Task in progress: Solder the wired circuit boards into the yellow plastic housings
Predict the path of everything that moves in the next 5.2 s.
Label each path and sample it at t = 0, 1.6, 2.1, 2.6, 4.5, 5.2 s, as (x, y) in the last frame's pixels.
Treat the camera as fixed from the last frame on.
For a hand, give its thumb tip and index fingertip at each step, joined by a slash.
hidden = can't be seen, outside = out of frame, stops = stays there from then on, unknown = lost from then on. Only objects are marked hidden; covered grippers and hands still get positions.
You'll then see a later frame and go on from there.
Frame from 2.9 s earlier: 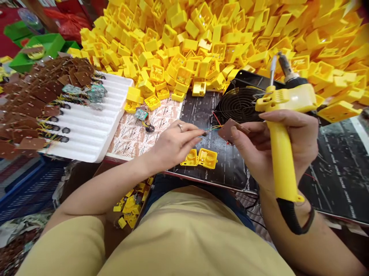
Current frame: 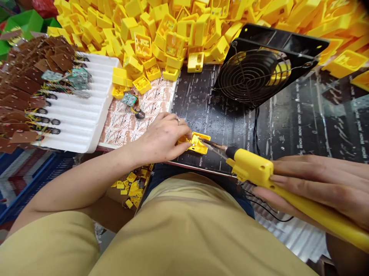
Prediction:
yellow soldering gun: (253, 169) hidden hidden (248, 164) hidden (284, 132)
left hand: (187, 141)/(185, 142) (190, 137)/(187, 140) (192, 134)/(191, 139) (192, 134)/(191, 138) (142, 82)/(130, 71) (185, 131)/(193, 122)

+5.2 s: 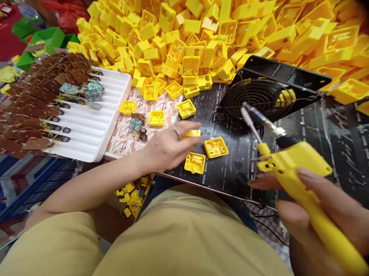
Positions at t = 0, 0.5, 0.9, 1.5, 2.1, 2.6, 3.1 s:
yellow soldering gun: (291, 163) (205, 153) (220, 155) (236, 155) (250, 155) (238, 157) (243, 163)
yellow plastic housing: (195, 163) (192, 166) (202, 173) (206, 169) (212, 171) stops
yellow plastic housing: (192, 133) (180, 144) (181, 155) (183, 164) (193, 165) stops
yellow plastic housing: (156, 118) (156, 118) (156, 118) (156, 118) (164, 143) (175, 160) (175, 160)
left hand: (192, 148)/(200, 140) (178, 142)/(186, 134) (184, 162)/(184, 148) (185, 170)/(190, 148) (164, 145)/(178, 134) (173, 149)/(175, 136) (138, 106)/(138, 106)
right hand: (273, 198)/(283, 174) (200, 174)/(192, 168) (197, 180)/(206, 166) (210, 176)/(213, 161) (215, 178)/(225, 158) (209, 178)/(212, 162) (222, 172)/(219, 166)

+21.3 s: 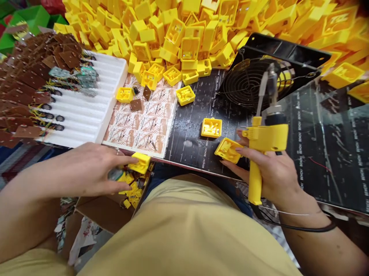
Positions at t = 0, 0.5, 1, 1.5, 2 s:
yellow soldering gun: (265, 138) (249, 135) (232, 137) (211, 130) (239, 125)
yellow plastic housing: (229, 150) (229, 149) (216, 151) stops
yellow plastic housing: (212, 127) (206, 127) (197, 144) (194, 146) (201, 146)
yellow plastic housing: (186, 95) (186, 95) (176, 113) (166, 133) (184, 140)
right hand: (227, 160)/(230, 148) (229, 161)/(226, 150) (221, 164)/(212, 153) (194, 156)/(195, 143) (208, 157)/(209, 138)

